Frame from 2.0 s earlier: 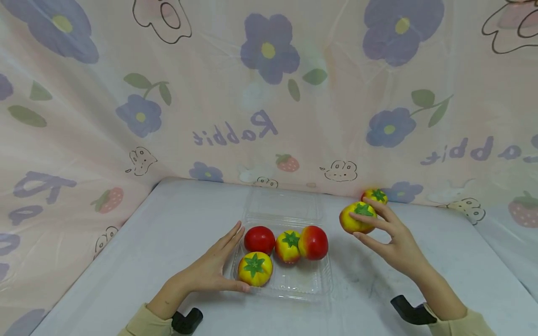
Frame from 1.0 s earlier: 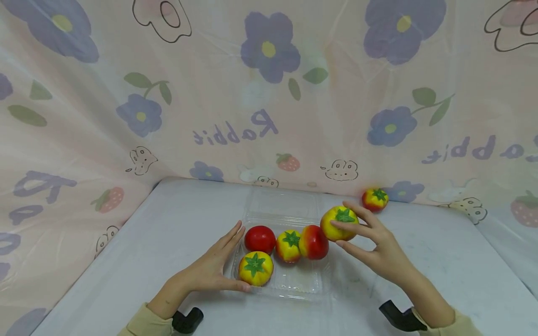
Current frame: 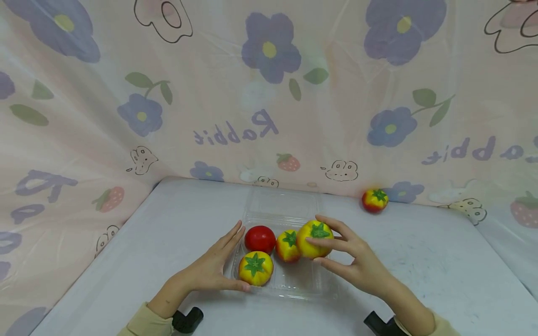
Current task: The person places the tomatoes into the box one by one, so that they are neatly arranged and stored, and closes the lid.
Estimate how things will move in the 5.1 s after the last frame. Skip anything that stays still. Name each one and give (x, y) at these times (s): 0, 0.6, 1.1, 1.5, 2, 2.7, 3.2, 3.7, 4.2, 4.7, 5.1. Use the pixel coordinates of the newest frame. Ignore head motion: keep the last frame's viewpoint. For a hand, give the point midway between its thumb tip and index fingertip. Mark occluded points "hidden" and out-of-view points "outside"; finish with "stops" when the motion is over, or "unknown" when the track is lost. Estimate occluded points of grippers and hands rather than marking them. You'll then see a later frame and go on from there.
red and yellow tomato: (314, 240) (299, 254) (293, 264) (289, 268) (286, 269) stops
right hand: (315, 253) (301, 267) (292, 280) (288, 283) (289, 274) (282, 283) (293, 279) (317, 257) (331, 246) (342, 237) (346, 234)

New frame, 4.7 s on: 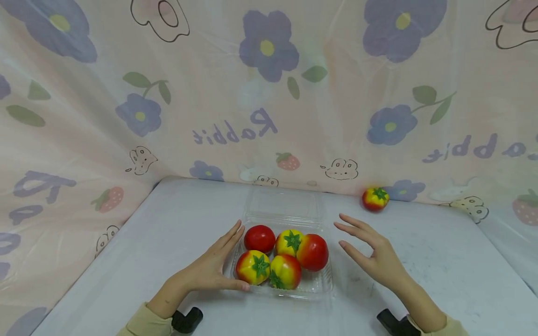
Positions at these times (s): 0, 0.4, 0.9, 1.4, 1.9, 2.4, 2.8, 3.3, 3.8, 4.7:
right hand: (341, 236) (346, 233) (352, 230) (356, 227) (360, 220) (365, 217) (371, 214) (378, 211) (379, 208) (376, 200)

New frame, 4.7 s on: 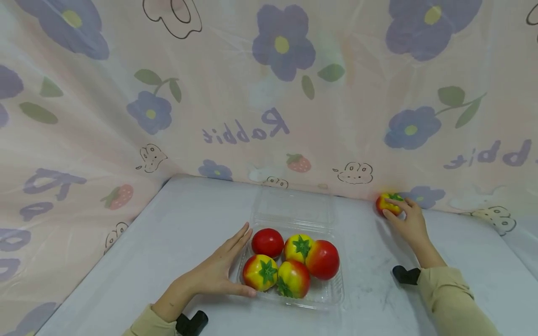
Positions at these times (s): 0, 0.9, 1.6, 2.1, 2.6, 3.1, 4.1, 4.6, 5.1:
red and yellow tomato: (390, 205) (388, 203) (388, 208) (387, 210) (386, 211) (382, 215) (367, 230) (358, 242) (356, 256)
right hand: (391, 206) (388, 204) (387, 209) (387, 213) (384, 215) (382, 222) (368, 240) (363, 253) (364, 266)

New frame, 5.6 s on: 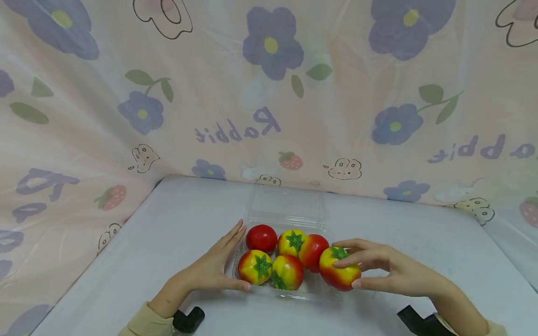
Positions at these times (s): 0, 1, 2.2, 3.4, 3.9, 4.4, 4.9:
red and yellow tomato: (340, 268) (322, 275) (320, 273) (313, 276) stops
right hand: (349, 274) (321, 277) (328, 263) (329, 248) (330, 230) (331, 217) (329, 210)

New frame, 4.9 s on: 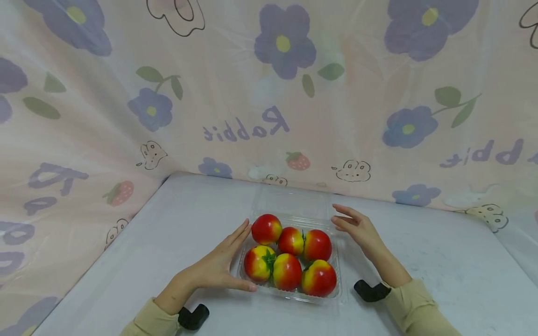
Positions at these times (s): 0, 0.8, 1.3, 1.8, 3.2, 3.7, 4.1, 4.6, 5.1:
clear plastic box's hinged lid: (294, 201) (294, 201) (295, 197) (296, 191) (297, 183) (297, 184) (297, 186) (297, 189) (298, 195)
right hand: (337, 212) (337, 211) (336, 212) (338, 209) (340, 198) (344, 197) (348, 196) (352, 196) (351, 200)

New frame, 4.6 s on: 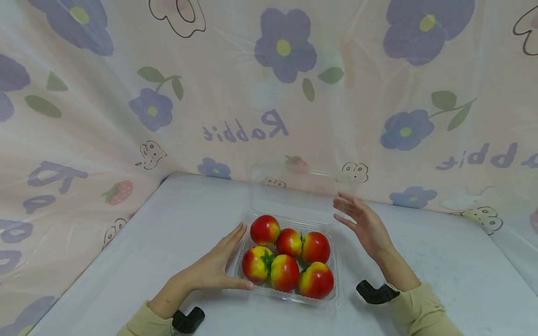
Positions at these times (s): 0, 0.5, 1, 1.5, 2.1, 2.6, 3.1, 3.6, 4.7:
clear plastic box's hinged lid: (297, 189) (297, 196) (297, 202) (296, 208) (296, 212) (295, 216) (294, 225) (290, 235) (289, 252)
right hand: (350, 197) (349, 201) (349, 205) (348, 214) (347, 215) (347, 217) (347, 222) (348, 230) (341, 251)

